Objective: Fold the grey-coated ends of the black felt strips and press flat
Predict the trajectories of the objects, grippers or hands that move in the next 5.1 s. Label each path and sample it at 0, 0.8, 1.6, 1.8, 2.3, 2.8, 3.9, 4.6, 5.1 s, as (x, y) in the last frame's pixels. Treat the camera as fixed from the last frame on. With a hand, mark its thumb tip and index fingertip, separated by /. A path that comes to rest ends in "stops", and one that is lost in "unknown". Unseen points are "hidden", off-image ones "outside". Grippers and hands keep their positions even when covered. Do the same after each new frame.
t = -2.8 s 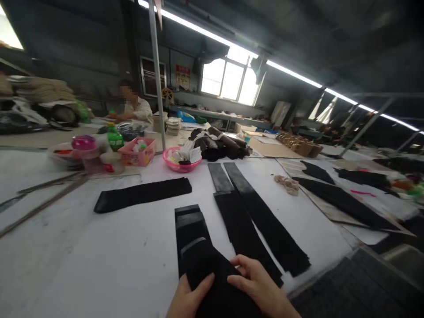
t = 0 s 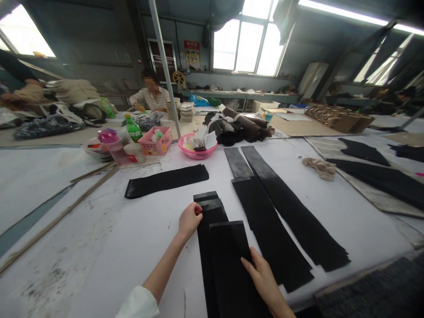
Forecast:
black felt strip with grey-coated end: (233, 277) (235, 276) (232, 287) (228, 283) (222, 283) (236, 296) outside outside outside
black felt strip with grey-coated end: (206, 240) (209, 232) (211, 223) (208, 221) (205, 247) (202, 274) (207, 286) (226, 280) (232, 294)
left hand: (200, 213)/(201, 211) (211, 214)/(214, 208) (211, 231)/(215, 221) (212, 232)/(219, 220) (200, 218)/(208, 206) (193, 236)/(203, 230) (194, 262)/(213, 259) (207, 269)/(207, 247) (217, 274)/(204, 249)
right hand: (242, 256)/(240, 251) (245, 259)/(237, 247) (236, 256)/(232, 247) (232, 249)/(229, 241) (233, 264)/(230, 259) (236, 259)/(230, 252) (251, 283)/(245, 270) outside unknown

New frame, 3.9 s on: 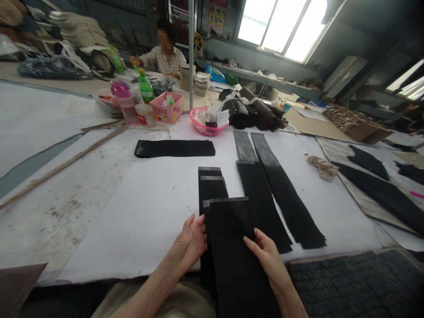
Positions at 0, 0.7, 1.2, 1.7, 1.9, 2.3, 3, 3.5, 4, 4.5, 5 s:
black felt strip with grey-coated end: (238, 265) (219, 297) (257, 280) (298, 262) (230, 242) (225, 230) (223, 221) (221, 219) stops
black felt strip with grey-coated end: (208, 234) (223, 233) (223, 247) (227, 249) (221, 224) (212, 194) stops
left hand: (200, 215)/(216, 216) (211, 221)/(211, 207) (214, 230)/(205, 211) (213, 224)/(212, 208) (206, 218)/(206, 195) (201, 211)/(200, 199) (208, 205)/(205, 209) (207, 201)/(205, 208) (204, 196)/(201, 205) stops
right hand: (246, 238)/(241, 230) (245, 308)/(240, 292) unknown

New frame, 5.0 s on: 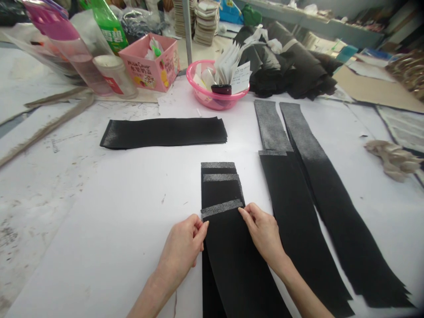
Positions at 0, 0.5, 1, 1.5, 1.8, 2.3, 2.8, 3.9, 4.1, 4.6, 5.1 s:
black felt strip with grey-coated end: (238, 270) (242, 264) (241, 259) (241, 259) (243, 261) (245, 268) (247, 276) (247, 277) (246, 276) (245, 274) (248, 290)
left hand: (209, 222)/(203, 237) (213, 223)/(204, 239) (214, 223)/(204, 239) (214, 222)/(204, 240) (214, 223)/(205, 239) (213, 223)/(204, 239) (213, 223)/(205, 239) (212, 222)/(204, 238) (213, 223)/(205, 239) (215, 224)/(206, 239) (210, 225)/(212, 213)

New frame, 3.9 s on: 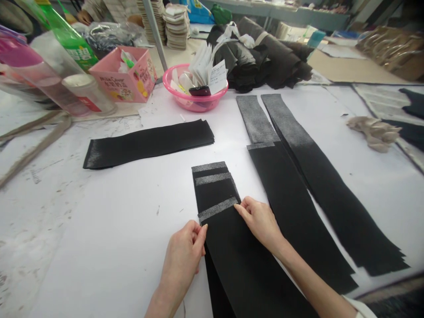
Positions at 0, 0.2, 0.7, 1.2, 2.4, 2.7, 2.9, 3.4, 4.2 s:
black felt strip with grey-coated end: (249, 272) (249, 271) (247, 270) (253, 284) (260, 307) (258, 304) (259, 305) (261, 310) (263, 309)
black felt strip with grey-coated end: (217, 208) (217, 208) (219, 208) (222, 207) (215, 213) (210, 214) (211, 215) (209, 218) hidden
left hand: (208, 225)/(204, 242) (210, 225)/(204, 242) (212, 225)/(205, 243) (207, 228)/(207, 215) (212, 237)/(220, 225) (212, 235)/(219, 227) (211, 229)/(216, 224) (205, 223)/(207, 217) (206, 226)/(208, 217)
right hand: (238, 204)/(243, 213) (239, 204)/(243, 213) (240, 204)/(245, 213) (239, 205)/(244, 212) (228, 216)/(226, 213) (217, 212)/(214, 208) (217, 213)/(215, 208) (216, 214)/(213, 214) (218, 218)/(210, 215)

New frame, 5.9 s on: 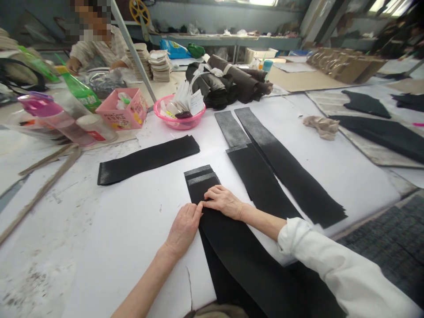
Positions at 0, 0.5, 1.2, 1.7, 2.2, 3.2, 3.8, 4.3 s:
black felt strip with grey-coated end: (248, 269) (250, 264) (251, 260) (250, 256) (250, 257) (247, 255) (246, 251) (244, 249)
left hand: (200, 214)/(203, 206) (200, 212)/(205, 202) (201, 210)/(209, 199) (203, 209)/(212, 198) (206, 208)/(213, 198) (206, 207)/(215, 196) stops
right hand: (207, 204)/(203, 205) (213, 200)/(208, 200) (217, 196)/(214, 197) (217, 196)/(214, 196) (217, 196)/(215, 197) (220, 194)/(219, 193) (223, 193)/(219, 194) (224, 192)/(220, 192)

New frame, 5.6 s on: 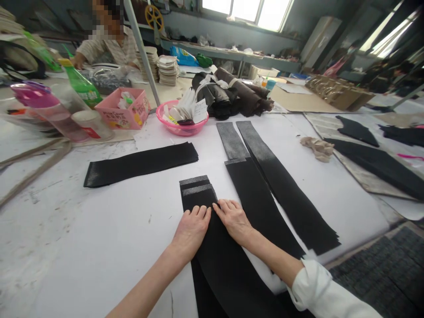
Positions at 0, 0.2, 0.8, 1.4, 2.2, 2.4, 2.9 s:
black felt strip with grey-coated end: (233, 276) (232, 278) (233, 283) (235, 291) outside outside outside
left hand: (202, 219)/(209, 209) (195, 223)/(203, 212) (179, 237)/(189, 222) (177, 242)/(186, 229) (190, 244)/(190, 250) (190, 253)/(185, 265) (178, 279)/(176, 288)
right hand: (220, 212)/(213, 205) (221, 213)/(213, 205) (221, 214)/(213, 205) (205, 220)/(205, 212) (202, 237)/(204, 232) (204, 245)/(208, 239) (210, 256)/(205, 251)

